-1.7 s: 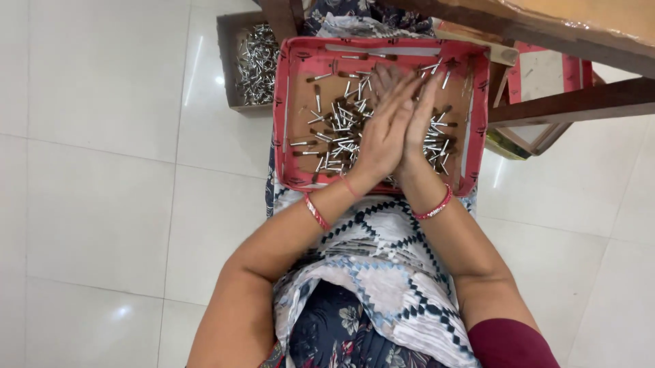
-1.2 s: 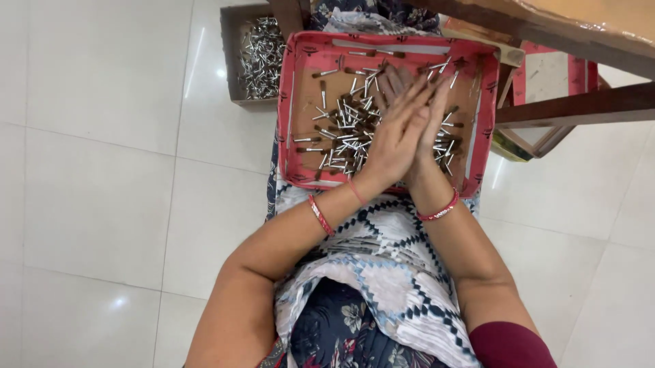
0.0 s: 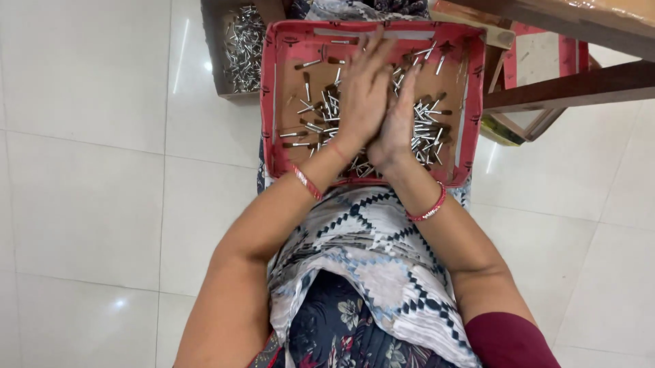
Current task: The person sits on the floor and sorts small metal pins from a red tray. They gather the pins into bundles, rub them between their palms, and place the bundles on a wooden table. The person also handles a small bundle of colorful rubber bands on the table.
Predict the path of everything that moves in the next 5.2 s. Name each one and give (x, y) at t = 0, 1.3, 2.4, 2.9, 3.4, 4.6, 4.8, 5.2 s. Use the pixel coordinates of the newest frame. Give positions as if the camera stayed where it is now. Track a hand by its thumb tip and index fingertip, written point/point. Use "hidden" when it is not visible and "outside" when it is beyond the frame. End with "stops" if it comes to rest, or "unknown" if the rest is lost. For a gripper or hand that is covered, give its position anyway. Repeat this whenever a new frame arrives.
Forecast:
bundle of metal pins with brown bristle tips: hidden hidden hidden (377, 123) (363, 128) (378, 132) stops
left hand: (396, 79)/(402, 50) (398, 86)/(411, 56) (418, 114)/(429, 85) (393, 103)/(410, 82) (376, 104)/(391, 73) (372, 98)/(405, 58) (359, 110)/(392, 59) (352, 113)/(389, 62)
right hand: (422, 74)/(384, 70) (422, 85)/(390, 76) (426, 98)/(389, 78) (409, 107)/(372, 96) (393, 106)/(372, 88) (427, 116)/(396, 95) (441, 125)/(383, 97) (444, 129)/(381, 97)

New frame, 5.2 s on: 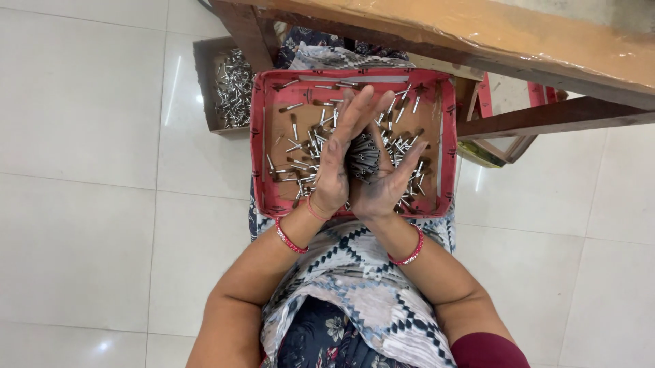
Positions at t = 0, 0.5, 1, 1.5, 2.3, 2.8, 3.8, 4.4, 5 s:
bundle of metal pins with brown bristle tips: (363, 156) (361, 156) (365, 147) (360, 157) (365, 160) (365, 165) (342, 150) (351, 156) (367, 166)
left hand: (333, 142)/(367, 92) (344, 146)/(365, 87) (354, 156)/(357, 108) (339, 151)/(345, 118) (340, 166)/(357, 118) (326, 154)/(325, 121) (339, 169)/(346, 155) (328, 159)/(328, 123) (329, 167)/(323, 119)
right hand: (425, 150)/(364, 120) (379, 148)/(360, 119) (359, 137)/(347, 129) (349, 152)/(350, 142) (344, 162)/(352, 154) (343, 167)/(350, 158) (331, 172)/(329, 121) (333, 168)/(332, 142) (342, 165)/(344, 158)

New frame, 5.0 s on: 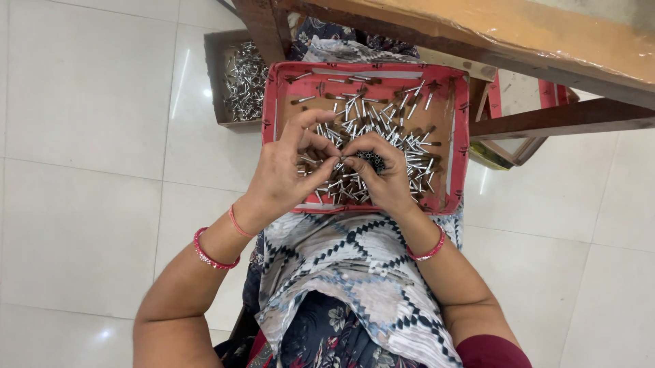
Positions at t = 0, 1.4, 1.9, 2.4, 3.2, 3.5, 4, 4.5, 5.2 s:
bundle of metal pins with brown bristle tips: (369, 162) (353, 176) (366, 156) hidden hidden hidden hidden hidden hidden
left hand: (333, 161)/(328, 113) (322, 180)/(322, 130) (323, 146)/(322, 137) (374, 107)/(381, 79) (368, 99)/(375, 73) (338, 102)/(343, 83) (334, 122)/(344, 117) (330, 128)/(341, 123) (339, 123)/(349, 118)
right hand: (345, 161)/(347, 153) (350, 173)/(335, 165) (353, 154)/(346, 148) (398, 128)/(358, 118) (387, 104)/(363, 94) outside outside outside outside

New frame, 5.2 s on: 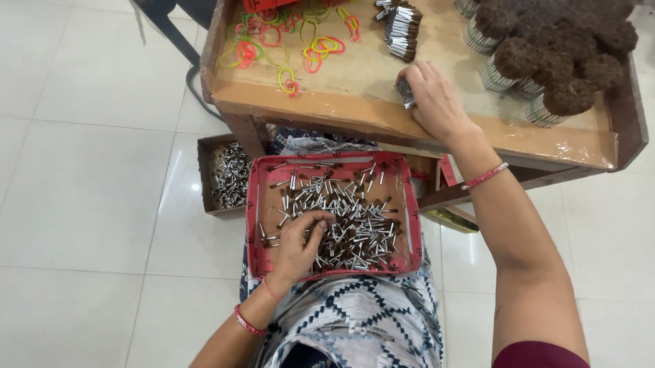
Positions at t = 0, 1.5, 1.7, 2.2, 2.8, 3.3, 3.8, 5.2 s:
bundle of metal pins with brown bristle tips: (406, 90) (333, 210) (335, 210) hidden hidden hidden hidden hidden
left hand: (323, 222)/(330, 217) (304, 177)/(327, 170) (305, 175)/(330, 172) (340, 184)/(341, 162) (349, 185)/(341, 162) (349, 180)/(342, 160) (347, 178)/(343, 160) (365, 190)/(362, 169)
right hand: (416, 101)/(404, 79) (352, 193)/(335, 188) (353, 193)/(335, 193) (354, 194)/(338, 186) (363, 182)/(345, 172) (361, 185)/(344, 174) (362, 187)/(346, 176) (366, 178)/(347, 167)

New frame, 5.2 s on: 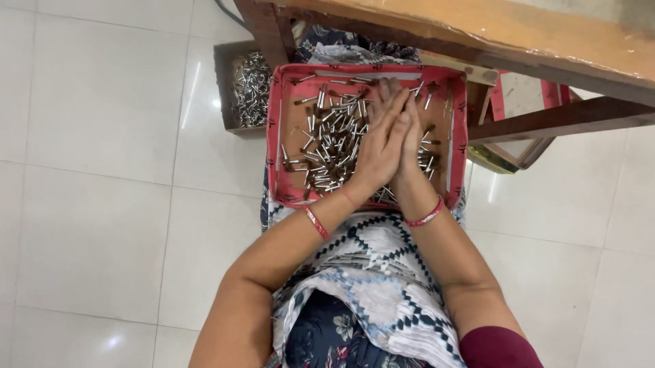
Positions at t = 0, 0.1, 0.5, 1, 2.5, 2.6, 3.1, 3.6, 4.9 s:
bundle of metal pins with brown bristle tips: hidden hidden hidden hidden (385, 122) (386, 124) (383, 127) (370, 134) (363, 139)
left hand: (401, 115)/(401, 86) (391, 102)/(395, 77) (397, 114)/(400, 86) (394, 108)/(394, 81) (374, 84)/(380, 70) (353, 102)/(359, 80) (365, 145)/(362, 139) (338, 117)/(342, 102) (342, 121)/(345, 103)
right hand: (405, 99)/(382, 81) (400, 105)/(379, 89) (406, 104)/(389, 84) (405, 106)/(384, 87) (406, 102)/(389, 83) (410, 105)/(394, 82) (412, 113)/(385, 96) (392, 119)/(370, 109) (385, 120)/(361, 119)

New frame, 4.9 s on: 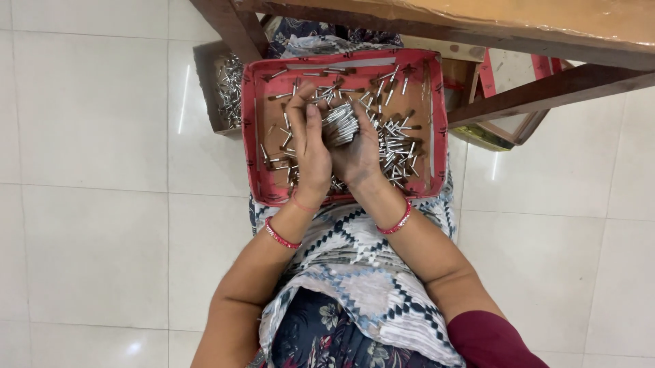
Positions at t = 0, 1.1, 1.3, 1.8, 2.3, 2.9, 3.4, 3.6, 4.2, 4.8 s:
bundle of metal pins with brown bristle tips: (339, 124) (346, 126) (350, 124) (338, 137) (336, 135) (350, 100) hidden hidden hidden hidden
left hand: (311, 108)/(313, 89) (316, 196)/(322, 182) (312, 192)/(320, 182) (330, 154)/(330, 147) (313, 120)/(315, 94) (340, 67)/(339, 47) (356, 69)/(358, 42) (365, 76)/(369, 48) (349, 79)/(354, 53) (373, 99)/(378, 75)
right hand: (360, 102)/(336, 104) (373, 101)/(343, 102) (375, 97)/(349, 98) (359, 112)/(335, 115) (353, 114)/(336, 114) (373, 78)/(339, 72) (373, 81)/(357, 59) (382, 77)/(358, 52) (385, 83)/(354, 70) (396, 88)/(362, 71)

